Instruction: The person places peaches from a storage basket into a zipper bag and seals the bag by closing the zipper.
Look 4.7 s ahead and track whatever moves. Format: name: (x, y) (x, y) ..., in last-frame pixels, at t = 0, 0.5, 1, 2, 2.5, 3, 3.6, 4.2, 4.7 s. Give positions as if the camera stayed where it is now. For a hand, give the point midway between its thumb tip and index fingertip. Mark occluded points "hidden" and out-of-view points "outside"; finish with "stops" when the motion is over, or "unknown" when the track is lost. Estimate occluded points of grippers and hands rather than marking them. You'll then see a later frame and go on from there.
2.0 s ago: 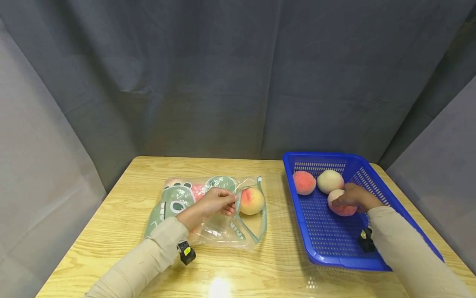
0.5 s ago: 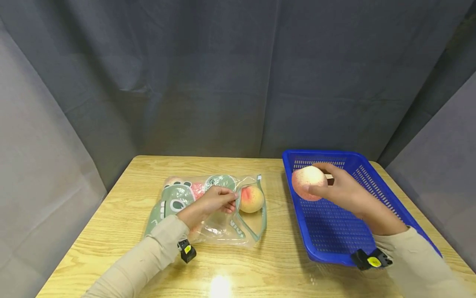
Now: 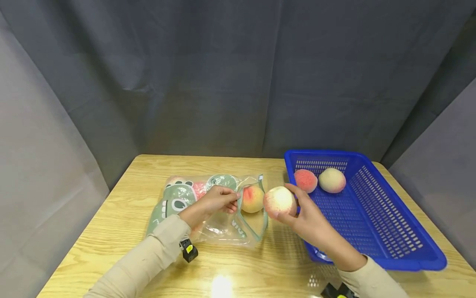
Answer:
cream and pink speckled peach: (280, 204) (264, 213) (258, 215) (253, 224) (252, 225) (252, 225) (252, 225) (242, 222) (216, 221)
yellow peach with red blush: (252, 199) (252, 199) (252, 199) (252, 199) (252, 199) (252, 199) (252, 199) (236, 197) (218, 198)
left hand: (247, 197) (247, 197) (247, 198) (247, 199) (247, 199) (247, 198) (247, 199) (231, 192) (208, 167)
right hand: (286, 196) (271, 207) (265, 210) (260, 217) (271, 208) (277, 207) (272, 213) (266, 207) (255, 197)

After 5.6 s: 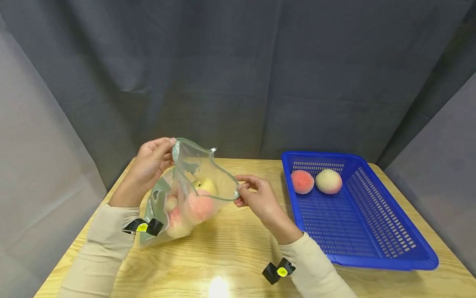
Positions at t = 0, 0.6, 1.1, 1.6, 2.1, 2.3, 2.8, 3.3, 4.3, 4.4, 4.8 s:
clear zipper bag with green cartoon print: (186, 197) (203, 205) stops
cream and pink speckled peach: (199, 206) (220, 219) (223, 221) (211, 225) stops
yellow peach with red blush: (205, 189) (217, 197) (214, 201) hidden hidden hidden hidden (224, 194) hidden hidden hidden
left hand: (183, 144) (218, 171) (230, 174) (235, 177) (239, 185) (241, 190) (239, 198) (231, 197) (240, 194) stops
right hand: (245, 180) (254, 193) (251, 212) (248, 211) (252, 212) (258, 215) (264, 219) (266, 221) (274, 212) (273, 207) (278, 191)

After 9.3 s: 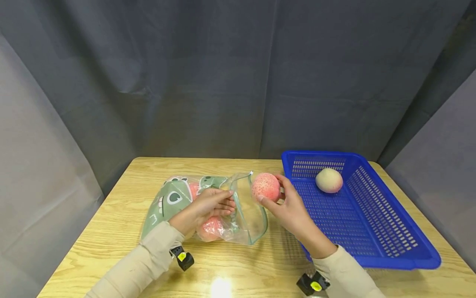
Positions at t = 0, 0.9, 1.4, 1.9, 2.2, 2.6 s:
red-pink peach: (266, 189) (252, 203) (245, 205) stops
right hand: (273, 184) (260, 199) (262, 198) (262, 196) (266, 186) (288, 162)

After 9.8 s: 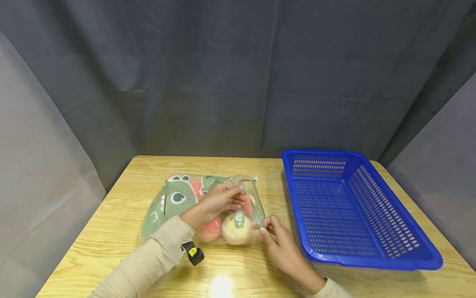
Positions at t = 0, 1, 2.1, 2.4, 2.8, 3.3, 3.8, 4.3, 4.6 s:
clear zipper bag with green cartoon print: (205, 209) (208, 213) (209, 213) (209, 214) (209, 213) (209, 214) (212, 216) stops
cream and pink speckled peach: (209, 227) (217, 229) (217, 229) (217, 229) (219, 228) stops
pale yellow peach: (237, 228) (239, 234) (239, 234) (239, 234) (239, 234) (239, 234) (246, 236) (242, 233) (242, 233)
left hand: (252, 190) (256, 176) (257, 186) (258, 182) (260, 188) (261, 178) (260, 170) stops
right hand: (268, 227) (273, 247) (273, 252) (272, 250) (270, 249) (271, 252) (277, 255) (282, 248) (279, 243)

